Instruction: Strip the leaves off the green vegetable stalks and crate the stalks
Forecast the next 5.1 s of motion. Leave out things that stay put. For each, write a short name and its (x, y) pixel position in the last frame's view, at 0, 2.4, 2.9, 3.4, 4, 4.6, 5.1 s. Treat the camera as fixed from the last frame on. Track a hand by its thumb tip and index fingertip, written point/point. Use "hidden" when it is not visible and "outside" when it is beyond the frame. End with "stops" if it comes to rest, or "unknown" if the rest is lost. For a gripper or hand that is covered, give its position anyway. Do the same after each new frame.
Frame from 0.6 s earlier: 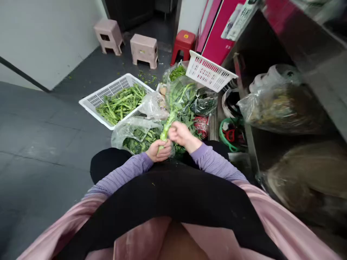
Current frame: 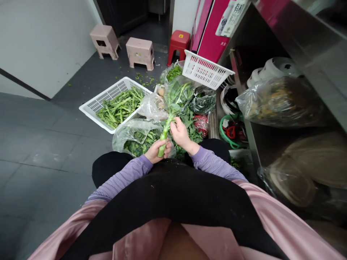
green vegetable stalk: hidden hidden (149, 145) (173, 130) (163, 121) (168, 122) (167, 123)

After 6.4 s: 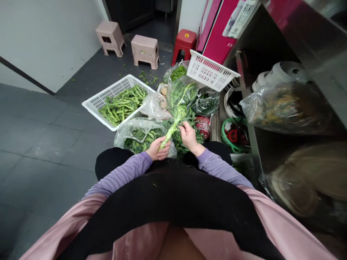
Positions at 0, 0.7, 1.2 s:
green vegetable stalk: (172, 129) (163, 134) (166, 137)
left hand: (166, 135)/(165, 144) (162, 143)/(159, 151) (164, 151)/(161, 153)
right hand: (177, 129)/(177, 131) (170, 124)/(173, 120) (177, 126)/(178, 123)

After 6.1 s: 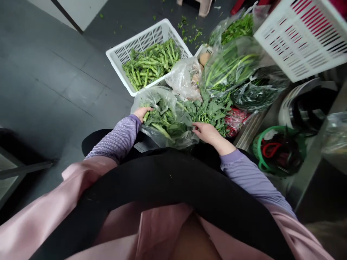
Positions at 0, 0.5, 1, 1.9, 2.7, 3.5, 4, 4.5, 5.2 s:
green vegetable stalk: (161, 130) (161, 130) (168, 135) (190, 146) (173, 129) (176, 131) (181, 134) (186, 141) (195, 154)
clear plastic bag of leafy stalks: (164, 119) (165, 119) (165, 118) (157, 114) stops
right hand: (194, 131)/(191, 125) (182, 140)/(183, 126) (192, 136)/(193, 135) (194, 114)/(197, 116) (184, 114)/(181, 112) (198, 108)/(198, 108) (184, 117)/(188, 117) (200, 105)/(199, 117) unknown

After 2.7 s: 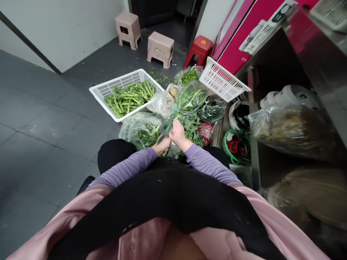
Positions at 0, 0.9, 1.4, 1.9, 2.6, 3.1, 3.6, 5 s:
green vegetable stalk: (169, 126) (173, 121) (177, 117) (180, 124) (185, 134) (197, 134) (177, 117) hidden
right hand: (170, 126)/(168, 125) (179, 121)/(179, 122) (171, 128)/(174, 127) (180, 117)/(182, 125) unknown

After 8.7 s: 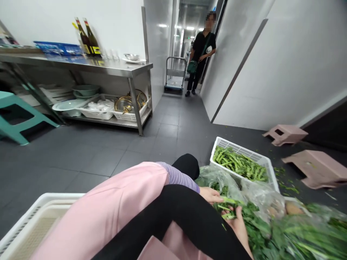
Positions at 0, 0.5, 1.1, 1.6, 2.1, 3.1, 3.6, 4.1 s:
green vegetable stalk: (232, 201) (241, 204) (242, 204) (245, 208) (255, 206) (241, 172) (249, 184) (247, 174)
left hand: (224, 201)/(220, 205) (226, 196)/(223, 201) (223, 188)/(224, 194) (227, 192)/(224, 195) (238, 199)/(235, 205) (234, 180)/(232, 179) (235, 185)/(233, 183) (239, 174)/(236, 182)

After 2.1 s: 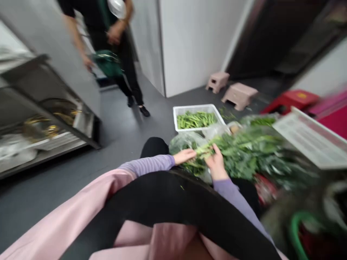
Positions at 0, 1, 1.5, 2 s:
green vegetable stalk: (207, 149) (191, 131) (199, 136) (195, 130)
left hand: (196, 152)/(198, 157) (189, 140)/(189, 140) (191, 144)/(191, 142) (190, 134)/(191, 141)
right hand: (211, 144)/(211, 148) (206, 138)/(205, 137) (202, 138)/(202, 136) (221, 153)/(223, 156)

